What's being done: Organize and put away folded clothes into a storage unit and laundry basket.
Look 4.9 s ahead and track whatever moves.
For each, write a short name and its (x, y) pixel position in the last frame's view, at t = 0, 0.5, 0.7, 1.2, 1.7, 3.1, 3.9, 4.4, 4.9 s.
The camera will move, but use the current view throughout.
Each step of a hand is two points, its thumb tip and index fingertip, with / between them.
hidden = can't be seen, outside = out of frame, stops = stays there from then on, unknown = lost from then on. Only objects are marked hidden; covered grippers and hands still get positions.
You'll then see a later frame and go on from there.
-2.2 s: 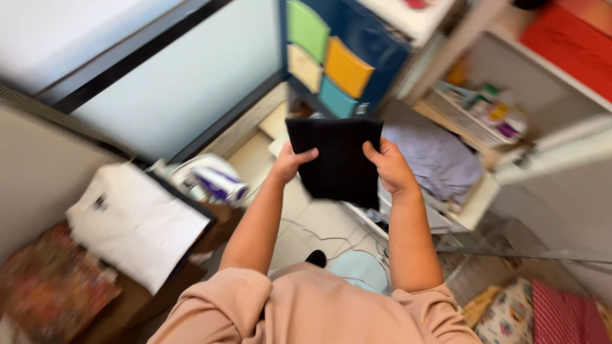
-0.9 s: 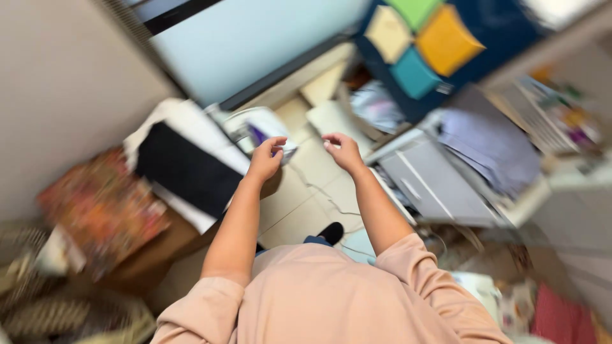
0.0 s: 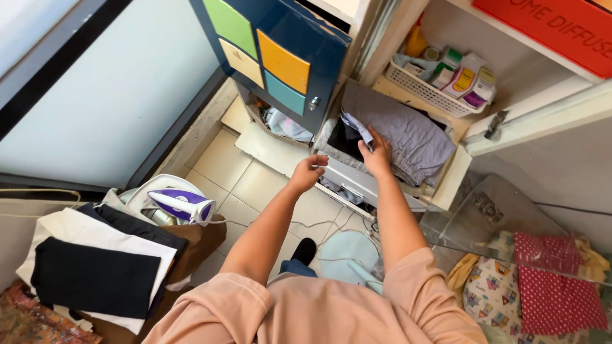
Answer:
folded black top: (96, 278) (96, 278) (96, 278) (96, 278) (96, 278) (96, 278) (95, 276) (88, 283) (128, 278)
folded lavender shorts: (402, 134) (397, 132) (399, 132) (412, 132) (325, 138) outside outside outside outside
folded white shirt: (100, 234) (100, 234) (100, 234) (100, 234) (100, 234) (100, 234) (136, 243) (115, 245) (128, 241)
left hand: (323, 170)/(327, 159) (327, 163)/(331, 153) (329, 162)/(333, 151) (336, 159)/(338, 145) (309, 154)/(294, 133) outside outside outside outside
right hand: (357, 140)/(367, 127) (363, 133)/(375, 131) (348, 142)/(357, 123) (381, 119)/(387, 120) (347, 144)/(345, 140) (191, 295)/(159, 294) (138, 268)/(144, 250) (123, 283)/(123, 269) (192, 298)/(158, 297)

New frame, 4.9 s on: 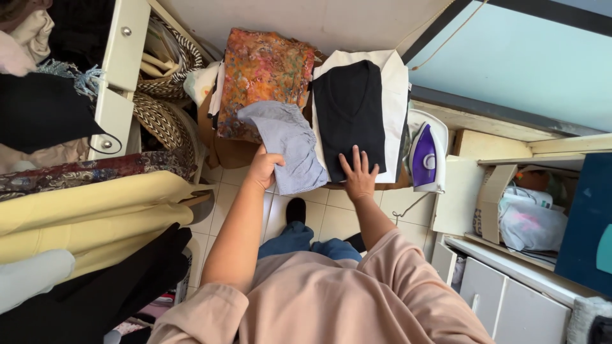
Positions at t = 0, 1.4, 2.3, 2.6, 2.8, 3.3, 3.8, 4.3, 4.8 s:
folded black top: (350, 117) (372, 130) (354, 121) (354, 121) (354, 121) (361, 81) (374, 94) stops
folded lavender shorts: (287, 143) (341, 175) hidden hidden hidden hidden hidden hidden hidden
folded white shirt: (393, 107) (351, 129) (398, 97) stops
left hand: (282, 161)/(285, 138) (337, 123)/(352, 116) (339, 165)/(330, 160) (324, 175)/(314, 168) (324, 176)/(310, 172) (345, 93)/(335, 85) (334, 158)/(323, 146) (478, 228)/(477, 222) (528, 256)/(513, 236)
right hand: (343, 182)/(340, 153) (390, 167)/(394, 140) (360, 191)/(365, 168) (372, 172)/(386, 152) (366, 160)/(395, 139) (375, 83)/(375, 66) (392, 183)/(401, 176) (508, 254)/(516, 254) (547, 281)/(586, 294)

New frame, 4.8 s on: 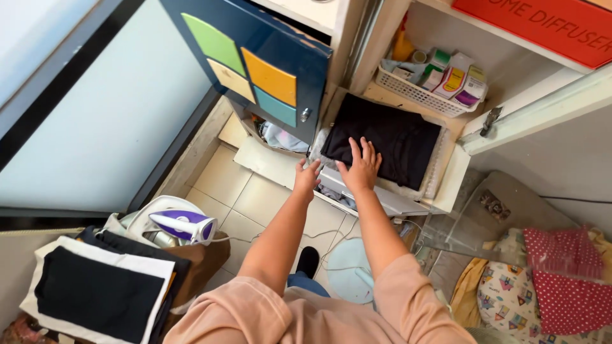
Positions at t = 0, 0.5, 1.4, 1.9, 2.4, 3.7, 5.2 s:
stack of folded black and grey clothes: (382, 140) (392, 141) (152, 259) outside outside (113, 276) (102, 264)
folded clothes stack with orange patterned top: (33, 333) (33, 333) (33, 333) (33, 333) (33, 333) (33, 333) outside
left hand: (319, 160)/(305, 159) (335, 151)/(336, 146) (101, 256)/(161, 219) outside outside (145, 305)/(161, 307) outside
right hand: (337, 162)/(351, 137) (333, 174)/(361, 135) (201, 257)/(191, 230) outside outside (139, 258)/(146, 234) outside

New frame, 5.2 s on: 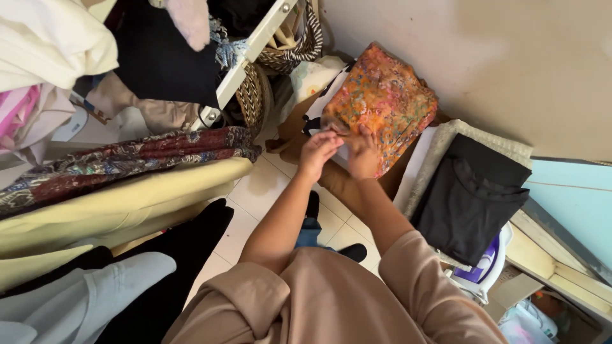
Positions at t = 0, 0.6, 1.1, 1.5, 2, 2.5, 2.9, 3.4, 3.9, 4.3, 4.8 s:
folded clothes stack with orange patterned top: (380, 105) (384, 104) (446, 152) outside (501, 244) (514, 258) (514, 258) (514, 258) hidden hidden hidden
left hand: (332, 140)/(332, 135) (337, 125)/(334, 126) (380, 134)/(393, 133) (468, 196)/(514, 206) (412, 224)/(402, 215) (403, 226)/(379, 201) (385, 219)/(362, 203) (226, 318)/(216, 310) outside outside outside
right hand: (350, 144)/(351, 134) (336, 148)/(349, 123) (443, 169)/(460, 145) (561, 296)/(566, 258) (422, 283)/(437, 246) (430, 288)/(453, 246) (410, 269)/(418, 237) (279, 328)/(261, 300) outside outside (132, 316)/(134, 301)

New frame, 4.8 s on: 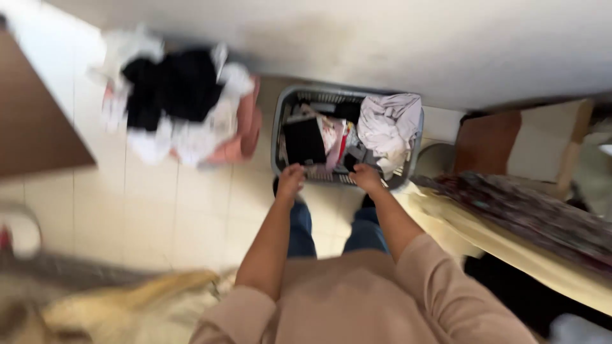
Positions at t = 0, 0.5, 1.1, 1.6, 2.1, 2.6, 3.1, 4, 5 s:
stack of black, floral and pink clothes: (316, 140) (328, 108) (338, 97) (326, 96) (285, 89) outside outside outside outside
pale pink garment: (388, 126) (388, 126) (388, 126) (388, 126) (388, 126) (388, 126) (388, 126) (388, 126) (355, 76)
left hand: (303, 167)/(299, 164) (317, 94)/(303, 96) (333, 85)/(324, 74) (315, 96)/(308, 69) (268, 97)/(253, 63) outside (263, 32)/outside (276, 104)/(271, 87) (285, 97)/(283, 91)
right hand: (348, 174)/(354, 168) (355, 125)/(359, 127) (372, 99)/(359, 105) (364, 121)/(359, 119) (334, 106)/(331, 101) (290, 37)/(272, 26) (263, 75)/(266, 78) (290, 99)/(293, 100) (318, 67)/(323, 66)

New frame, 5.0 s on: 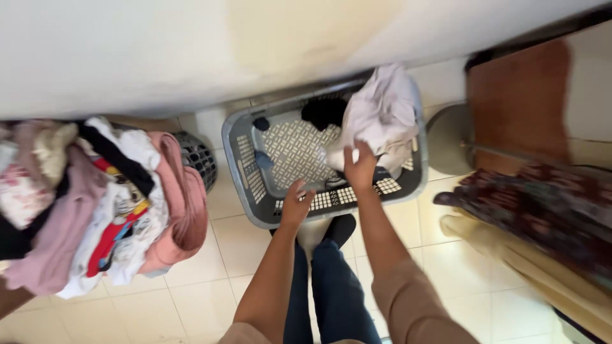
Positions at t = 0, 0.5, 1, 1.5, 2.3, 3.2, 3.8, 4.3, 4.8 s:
pale pink garment: (380, 119) (315, 183) (455, 210) outside outside outside outside outside outside
left hand: (313, 188)/(303, 177) (340, 165)/(334, 140) outside/(498, 217) outside outside outside outside outside outside
right hand: (347, 145)/(353, 140) (410, 208)/(453, 153) outside/(497, 307) outside outside outside outside outside outside

